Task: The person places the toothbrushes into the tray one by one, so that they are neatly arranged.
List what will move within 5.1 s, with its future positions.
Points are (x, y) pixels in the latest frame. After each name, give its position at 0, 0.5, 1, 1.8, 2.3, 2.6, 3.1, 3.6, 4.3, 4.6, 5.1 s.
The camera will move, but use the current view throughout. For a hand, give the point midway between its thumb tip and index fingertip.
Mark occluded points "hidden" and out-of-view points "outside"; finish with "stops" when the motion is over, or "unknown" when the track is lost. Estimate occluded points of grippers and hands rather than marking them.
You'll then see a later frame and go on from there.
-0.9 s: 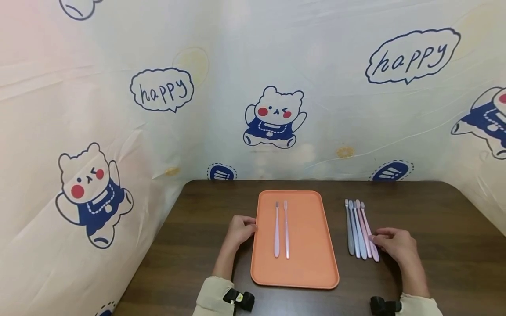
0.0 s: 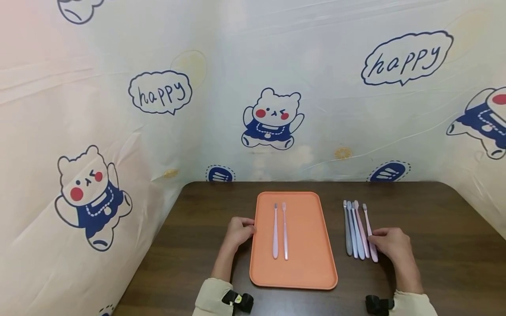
pink toothbrush with wide handle: (369, 233) (371, 234) (374, 234) (372, 228) (364, 225) (363, 225) (350, 223) (341, 223) (328, 224) (324, 226) (317, 227)
right hand: (365, 237) (365, 238) (369, 238) (366, 233) (354, 230) (351, 229) (341, 229) (332, 229) (322, 230) (318, 233) (310, 231)

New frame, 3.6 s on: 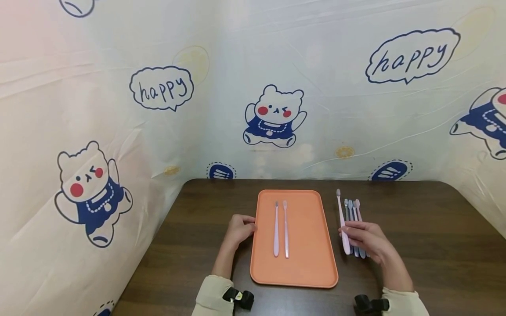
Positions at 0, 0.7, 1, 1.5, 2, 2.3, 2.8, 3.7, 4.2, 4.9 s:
pink toothbrush with wide handle: (342, 222) (330, 223) (326, 225) (318, 226) (311, 227) (307, 227) (302, 226) (298, 229) stops
right hand: (333, 228) (323, 229) (319, 231) (311, 230) (305, 231) (301, 231) (296, 231) (291, 234) stops

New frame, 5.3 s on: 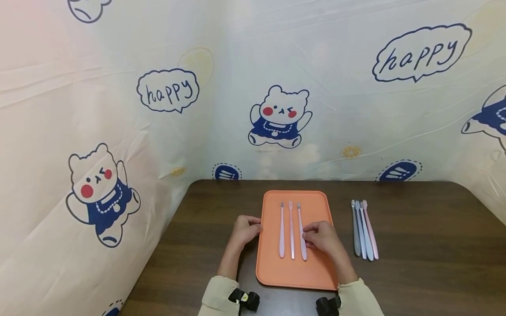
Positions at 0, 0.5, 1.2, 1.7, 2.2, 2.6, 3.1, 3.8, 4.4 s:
right hand: (296, 234) (297, 235) (306, 231) (311, 231) (318, 229) (325, 228) (341, 226) (362, 225) (368, 230)

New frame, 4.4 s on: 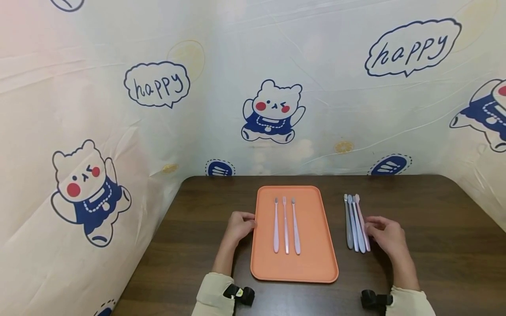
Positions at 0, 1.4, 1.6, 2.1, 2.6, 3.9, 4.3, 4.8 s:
right hand: (360, 224) (360, 227) (361, 227) (359, 230) (359, 230) (360, 229) (358, 227) (349, 226)

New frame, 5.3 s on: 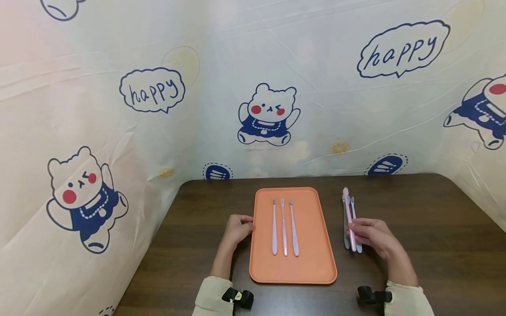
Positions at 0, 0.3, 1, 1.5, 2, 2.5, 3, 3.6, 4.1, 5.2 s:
pink toothbrush with slim handle: (349, 219) (346, 219) (338, 220) (334, 220) (329, 220) (326, 220) (322, 221) (314, 223) (309, 226) (305, 227)
right hand: (341, 225) (339, 225) (332, 227) (328, 226) (323, 225) (319, 225) (315, 226) (308, 228) (302, 231) (299, 232)

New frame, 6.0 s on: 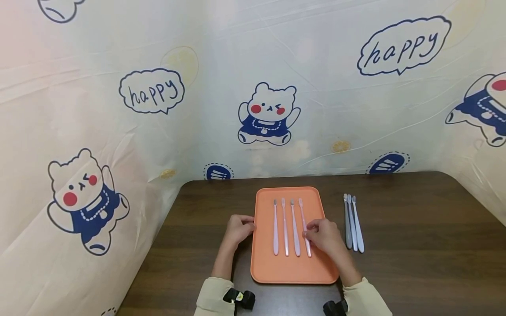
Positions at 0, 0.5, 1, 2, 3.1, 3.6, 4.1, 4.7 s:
right hand: (299, 233) (299, 232) (299, 231) (309, 228) (357, 219) (356, 225) stops

